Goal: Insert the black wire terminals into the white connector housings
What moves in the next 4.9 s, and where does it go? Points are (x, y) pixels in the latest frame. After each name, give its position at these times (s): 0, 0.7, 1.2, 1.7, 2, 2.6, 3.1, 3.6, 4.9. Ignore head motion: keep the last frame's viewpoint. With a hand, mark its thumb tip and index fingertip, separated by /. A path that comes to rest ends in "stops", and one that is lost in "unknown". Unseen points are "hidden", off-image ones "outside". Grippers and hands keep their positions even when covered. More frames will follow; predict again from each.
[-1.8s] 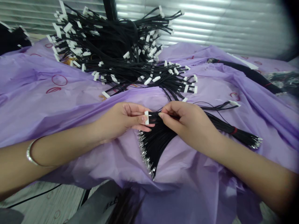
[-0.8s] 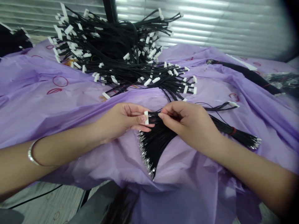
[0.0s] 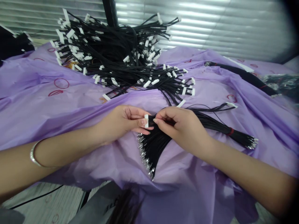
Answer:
left hand: (152, 122)/(154, 120) (147, 113)/(149, 110) (148, 114)/(150, 112) (150, 117)/(153, 115) (150, 118)/(153, 115) (148, 119)/(153, 115) (149, 120)/(153, 117) (150, 120)/(153, 117) (148, 116)/(151, 112)
right hand: (159, 121)/(158, 124) (155, 134)/(154, 137) (157, 128)/(157, 132) (164, 122)/(166, 128) (163, 123)/(166, 130) (163, 123)/(167, 130) (163, 122)/(166, 129) (154, 123)/(155, 130) (156, 119)/(157, 123)

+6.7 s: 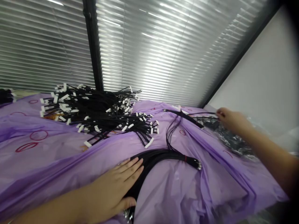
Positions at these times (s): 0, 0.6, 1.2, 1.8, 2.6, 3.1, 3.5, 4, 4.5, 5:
black wire harness with white connectors: (194, 115) (187, 148) stops
black wire harness with white connectors: hidden hidden hidden (113, 118) (135, 111) (147, 137) (147, 142) (145, 145) (151, 148) (152, 149)
red-banded bundle of black wires with metal terminals: (152, 161) (152, 161) (152, 161) (152, 161) (152, 161) (152, 161) (152, 161) (149, 166) (151, 168) (149, 170)
right hand: (212, 116)/(215, 119) (204, 131)/(204, 128) (171, 129)/(171, 122) (113, 115)/(116, 114) (151, 106)/(153, 111) (169, 129)/(170, 131) (151, 148)/(150, 146) (139, 171)/(140, 171) (135, 167)/(135, 168) (133, 165)/(131, 168)

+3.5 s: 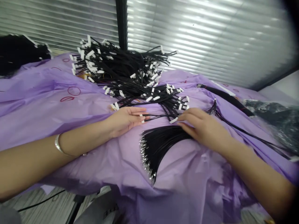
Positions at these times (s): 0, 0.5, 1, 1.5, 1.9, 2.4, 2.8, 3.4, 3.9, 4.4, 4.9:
black wire harness with white connectors: (177, 116) (174, 118) (181, 123) (183, 123) (181, 127) stops
red-banded bundle of black wires with metal terminals: (172, 134) (174, 140) (177, 142) (175, 145) stops
left hand: (145, 119)/(148, 111) (144, 116)/(145, 108) (146, 119)/(148, 114) (150, 125)/(152, 119) (151, 132)/(151, 129) (151, 131)/(151, 128) (151, 131)/(151, 127) (151, 130)/(151, 127) (151, 130)/(151, 126) (152, 131)/(151, 127) (153, 132)/(152, 129)
right hand: (180, 123)/(178, 121) (162, 141)/(163, 141) (160, 137)/(159, 138) (158, 135)/(156, 136) (161, 130)/(163, 136) (162, 132)/(163, 137) (161, 130)/(160, 134) (163, 129)/(163, 134) (160, 132)/(160, 135) stops

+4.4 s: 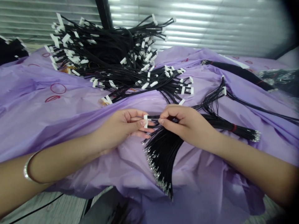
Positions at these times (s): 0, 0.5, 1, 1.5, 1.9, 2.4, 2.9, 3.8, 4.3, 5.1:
left hand: (150, 123)/(149, 118) (151, 124)/(150, 120) (152, 124)/(151, 121) (152, 124)/(153, 122) (152, 127)/(154, 125) (152, 130)/(157, 129) (152, 128)/(155, 127) (151, 126)/(152, 123) (146, 113)/(147, 111) (150, 121)/(150, 118)
right hand: (160, 121)/(163, 126) (160, 122)/(163, 128) (160, 122)/(164, 129) (161, 123)/(164, 128) (159, 124)/(161, 128) (155, 126)/(157, 133) (162, 120)/(165, 127) (156, 123)/(158, 124) (156, 130)/(154, 128) (160, 126)/(160, 130)

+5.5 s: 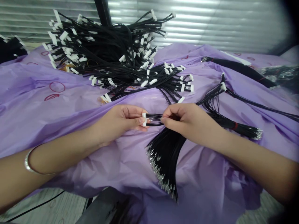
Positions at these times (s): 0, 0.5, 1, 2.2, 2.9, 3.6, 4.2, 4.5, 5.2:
left hand: (149, 121)/(151, 118) (150, 122)/(151, 119) (150, 125)/(153, 120) (151, 125)/(154, 120) (151, 124)/(155, 119) (149, 123)/(154, 121) (150, 125)/(153, 122) (150, 125)/(152, 122) (151, 127)/(154, 125)
right hand: (164, 121)/(166, 126) (166, 123)/(167, 128) (161, 122)/(162, 127) (155, 122)/(156, 127) (158, 120)/(153, 119) (155, 120)/(154, 122) (155, 123)/(153, 126) (157, 123)/(150, 124) (156, 124)/(158, 123)

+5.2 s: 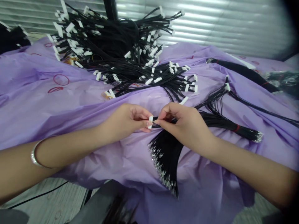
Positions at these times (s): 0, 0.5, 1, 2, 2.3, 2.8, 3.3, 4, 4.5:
left hand: (154, 125)/(157, 122) (155, 124)/(156, 122) (149, 108)/(149, 105) (153, 118)/(153, 114) stops
right hand: (159, 121)/(162, 121) (158, 119)/(161, 119) (162, 132)/(163, 134) (167, 118)/(171, 126) (167, 118)/(171, 126) (167, 119)/(171, 127) (167, 120)/(170, 127) (161, 121)/(162, 126) (164, 120)/(163, 124)

